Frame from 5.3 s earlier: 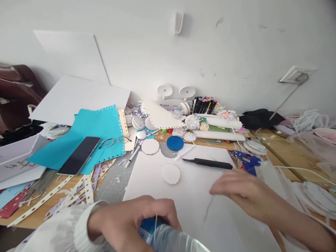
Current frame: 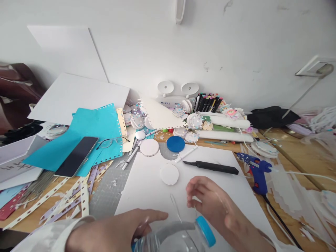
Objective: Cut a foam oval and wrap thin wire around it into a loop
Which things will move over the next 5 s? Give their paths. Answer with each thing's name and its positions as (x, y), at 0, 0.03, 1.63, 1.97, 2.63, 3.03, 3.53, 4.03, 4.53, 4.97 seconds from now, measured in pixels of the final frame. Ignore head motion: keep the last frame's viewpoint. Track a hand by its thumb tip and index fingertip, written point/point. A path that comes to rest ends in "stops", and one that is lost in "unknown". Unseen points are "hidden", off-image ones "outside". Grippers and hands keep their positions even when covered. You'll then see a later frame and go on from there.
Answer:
thin silver wire: (177, 209) (183, 204) (206, 171) (202, 177) (203, 177) (180, 171) (176, 173) (178, 178) (174, 194) (178, 194)
right hand: (232, 220)/(192, 183) (237, 212)/(197, 178) (226, 167)/(208, 167) (221, 167)/(205, 167) (230, 168)/(209, 166) (205, 160)/(195, 165) (205, 161)/(191, 173) (185, 174)/(183, 162) (180, 187)/(175, 185) (182, 177)/(181, 179)

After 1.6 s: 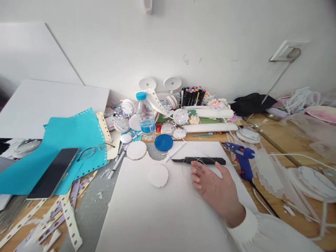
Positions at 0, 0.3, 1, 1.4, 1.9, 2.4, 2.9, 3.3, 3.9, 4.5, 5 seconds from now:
thin silver wire: (193, 169) (190, 175) (190, 177) (165, 175) (161, 178) (164, 182) (161, 200) (166, 199) (168, 198) (172, 198) (170, 200)
white foam oval: (158, 176) (158, 176) (158, 176) (158, 176) (158, 176) (158, 176) (158, 176) (152, 182) (152, 182) (151, 178) (151, 187)
right hand: (213, 162)/(195, 164) (207, 163)/(192, 164) (214, 164)/(195, 163) (188, 160)/(180, 165) (188, 161)/(176, 175) (172, 176)/(169, 163) (168, 190)/(162, 190) (169, 180)/(168, 182) (164, 186)/(168, 187) stops

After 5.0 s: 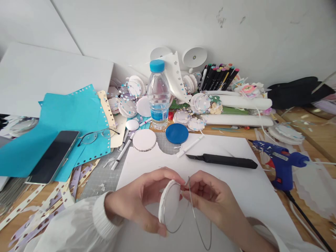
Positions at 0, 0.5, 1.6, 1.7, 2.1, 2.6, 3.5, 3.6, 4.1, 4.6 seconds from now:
thin silver wire: (188, 210) (188, 210) (192, 215) (192, 215) (193, 217) (189, 217) (190, 213) (191, 213) (188, 211) (186, 204)
white foam oval: (170, 203) (172, 204) (176, 217) (176, 216) (178, 214) (180, 215) (188, 209) (188, 211) (189, 212) (187, 207)
left hand: outside/(185, 184) outside/(185, 188) (180, 250)/(194, 202) (181, 248)/(196, 201) (180, 246)/(190, 194) (183, 244)/(193, 199) (170, 190)/(181, 179) (173, 188)/(181, 195) (179, 204)/(181, 199) (176, 206)/(170, 200)
right hand: (181, 192)/(187, 192) (185, 189)/(189, 191) (188, 196)/(196, 199) (189, 198)/(192, 198) (189, 199)/(189, 198) (187, 196)/(195, 206) (189, 189)/(197, 196) (189, 190)/(198, 197) (189, 182)/(194, 188) (192, 183)/(193, 185)

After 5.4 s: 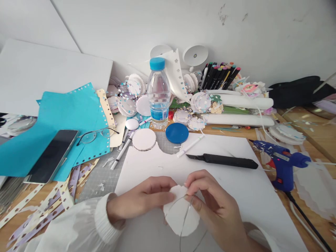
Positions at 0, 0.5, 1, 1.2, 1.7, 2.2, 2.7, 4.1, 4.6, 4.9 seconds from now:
thin silver wire: (185, 216) (179, 204) (186, 219) (186, 220) (186, 220) (177, 205) (179, 182) (192, 198) (195, 191) (195, 192)
white foam oval: (182, 211) (172, 197) (175, 206) (176, 210) (176, 215) (169, 216) (161, 182) (173, 198) (174, 189) (174, 191)
left hand: (178, 194)/(181, 198) (172, 189)/(169, 186) (174, 239)/(172, 198) outside/(180, 192) outside/(189, 194) outside/(183, 197) (158, 206)/(168, 164) outside/(174, 177) (166, 194)/(182, 164) (168, 198)/(183, 166)
right hand: (190, 193)/(190, 199) (190, 192)/(193, 197) (187, 193)/(192, 199) (185, 193)/(191, 198) (184, 196)/(187, 197) (237, 196)/(200, 176) (187, 219)/(181, 201) (181, 216)/(184, 188) (181, 207)/(183, 185) (181, 209)/(182, 186)

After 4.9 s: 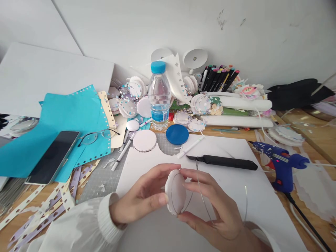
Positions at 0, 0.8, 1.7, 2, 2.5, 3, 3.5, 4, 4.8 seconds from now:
thin silver wire: (195, 193) (196, 193) (195, 196) (192, 194) (186, 193) (184, 194) (183, 195) (182, 188) (185, 201)
white foam oval: (175, 192) (175, 194) (176, 197) (175, 196) (174, 196) (173, 198) (173, 200) (167, 188) (174, 202)
left hand: (168, 199)/(183, 168) (173, 219)/(177, 173) (169, 216)/(178, 173) (171, 216)/(177, 176) (171, 213)/(177, 175) (170, 220)/(178, 178) (169, 226)/(180, 178) (162, 212)/(171, 167) (165, 225)/(184, 180)
right hand: (182, 210)/(183, 187) (183, 212)/(182, 190) (184, 213)/(179, 184) (184, 213)/(180, 183) (185, 210)/(182, 190) (184, 212)/(181, 196) (182, 217)/(180, 194) (192, 179)/(185, 178) (191, 183)/(183, 183)

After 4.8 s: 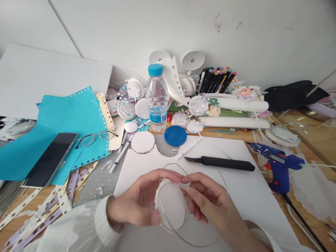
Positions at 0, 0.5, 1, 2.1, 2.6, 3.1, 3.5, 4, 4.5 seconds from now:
thin silver wire: (183, 203) (178, 203) (177, 206) (179, 200) (181, 197) (197, 196) (203, 196) (220, 199) (216, 203)
white foam oval: (171, 204) (173, 214) (174, 216) (174, 211) (174, 211) (170, 200) (170, 204) (173, 200) (167, 187)
left hand: (161, 228)/(182, 182) outside/(188, 193) outside/(190, 197) outside/(177, 190) outside/(180, 192) (164, 233)/(172, 178) (162, 251)/(169, 180) (166, 236)/(172, 180) (166, 215)/(167, 169)
right hand: (188, 185)/(181, 184) (184, 192)/(185, 196) (183, 190)/(187, 196) (187, 185)/(193, 194) (188, 187)/(191, 189) (201, 178)/(196, 185) (200, 179)/(194, 184) (198, 178)/(193, 182) (190, 180)/(189, 181)

